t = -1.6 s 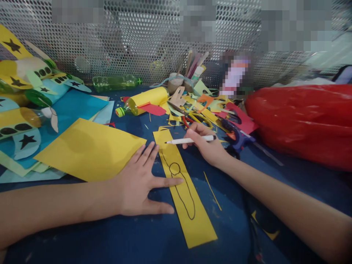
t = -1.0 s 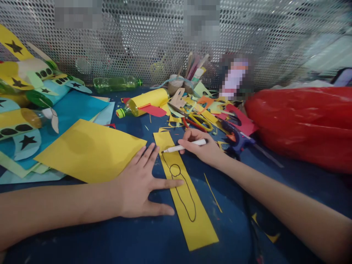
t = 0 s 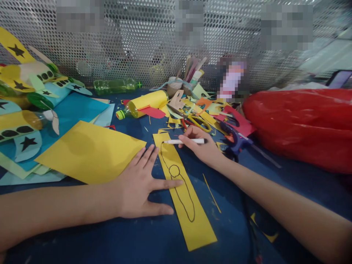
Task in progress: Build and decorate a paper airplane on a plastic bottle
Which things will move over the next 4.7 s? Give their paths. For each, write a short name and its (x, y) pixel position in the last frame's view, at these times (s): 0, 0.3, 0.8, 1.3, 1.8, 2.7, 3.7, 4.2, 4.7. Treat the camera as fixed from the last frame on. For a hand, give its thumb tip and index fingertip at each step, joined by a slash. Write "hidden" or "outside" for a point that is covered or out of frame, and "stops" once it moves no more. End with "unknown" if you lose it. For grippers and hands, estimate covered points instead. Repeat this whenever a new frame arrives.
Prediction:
yellow paper strip with propeller outline: (180, 185) (180, 185) (180, 185) (180, 185) (180, 185) (180, 185) (179, 176) (187, 178) (187, 178)
white marker pen: (185, 142) (187, 140) (193, 142) (195, 147) (196, 150) (200, 136) (232, 116) (204, 118) (213, 112)
right hand: (178, 136)/(186, 140) (180, 134)/(189, 139) (188, 135)/(196, 142) (188, 140)/(199, 145) (187, 144)/(198, 148) (202, 118)/(201, 134) (223, 111)/(221, 111) (210, 128)/(197, 125) (207, 122)/(199, 117)

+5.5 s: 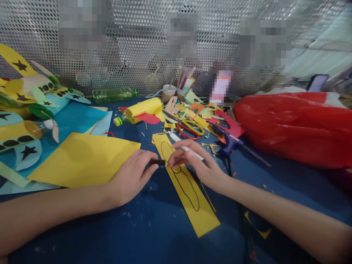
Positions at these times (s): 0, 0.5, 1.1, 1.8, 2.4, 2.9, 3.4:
yellow paper strip with propeller outline: (181, 180) (181, 180) (181, 180) (181, 180) (181, 180) (181, 179) (175, 168)
white marker pen: (186, 147) (183, 156) (181, 160) (208, 127) (218, 119) stops
black marker cap: (159, 162) (156, 157) (155, 162) (190, 120) hidden hidden hidden
red and yellow handled scissors: (185, 127) (185, 127) (185, 127) (185, 127) (183, 128) (198, 114) hidden
left hand: (157, 163)/(158, 164) (152, 158)/(154, 158) (152, 161)/(154, 164) (156, 163)/(156, 149) (159, 167)/(159, 165) (167, 147)/(157, 139) (163, 140)/(163, 128)
right hand: (184, 152)/(174, 150) (192, 149)/(187, 155) (178, 156)/(176, 162) (197, 126)/(194, 126) (189, 133)/(190, 130) (184, 128)/(194, 130) unknown

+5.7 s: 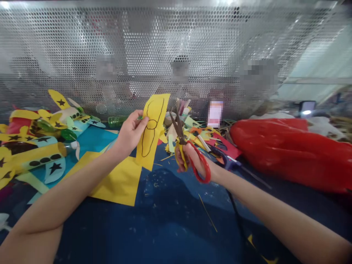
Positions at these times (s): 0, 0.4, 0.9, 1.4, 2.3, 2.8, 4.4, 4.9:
yellow paper strip with propeller outline: (152, 131) (157, 128) (159, 131) (159, 132) (159, 133) (160, 133) (168, 141) (168, 141)
red and yellow handled scissors: (184, 144) (178, 155) (179, 154) (179, 154) (180, 153) (180, 153) hidden (189, 154)
left hand: (148, 118)/(149, 117) (154, 122)/(153, 117) (156, 125)/(155, 118) (157, 125)/(154, 117) (157, 126)/(154, 120) (158, 126)/(153, 123) (166, 134)/(164, 129) (167, 136)/(165, 132)
right hand: (184, 142)/(178, 159) (176, 155)/(180, 169) (175, 156)/(182, 168) (177, 156)/(186, 170) (181, 157)/(189, 167) (180, 156)/(189, 168) unknown

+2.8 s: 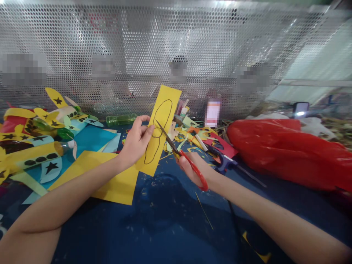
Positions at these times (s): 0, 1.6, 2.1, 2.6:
yellow paper strip with propeller outline: (158, 132) (166, 140) stops
red and yellow handled scissors: (178, 153) hidden (187, 153) (187, 153)
left hand: (156, 125)/(151, 123) (165, 134)/(163, 128) (165, 135)/(164, 131) (165, 135)/(165, 132)

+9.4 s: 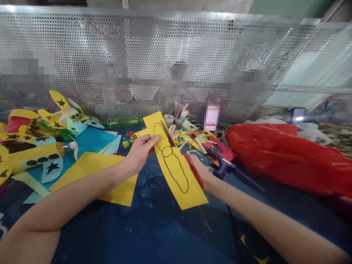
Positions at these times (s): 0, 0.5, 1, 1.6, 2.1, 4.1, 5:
yellow paper strip with propeller outline: (171, 159) (171, 159) (170, 162) (167, 164) (168, 168) (150, 159) (153, 162)
red and yellow handled scissors: (184, 155) hidden hidden (177, 155) (177, 155) stops
left hand: (162, 135)/(164, 138) (162, 135)/(163, 138) (159, 130)/(160, 132) (163, 133)/(164, 135) (164, 136)/(164, 140) (158, 129)/(157, 131) (166, 138)/(163, 144)

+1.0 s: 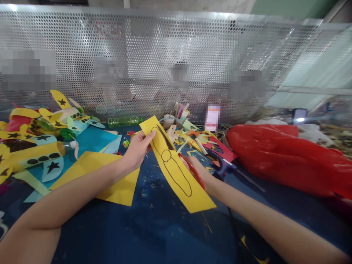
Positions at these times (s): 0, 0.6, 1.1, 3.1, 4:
yellow paper strip with propeller outline: (171, 162) (167, 164) (168, 168) (150, 159) (154, 162)
left hand: (160, 130)/(161, 132) (164, 133)/(165, 135) (165, 136)/(165, 140) (159, 129)/(158, 131) (167, 138)/(164, 144)

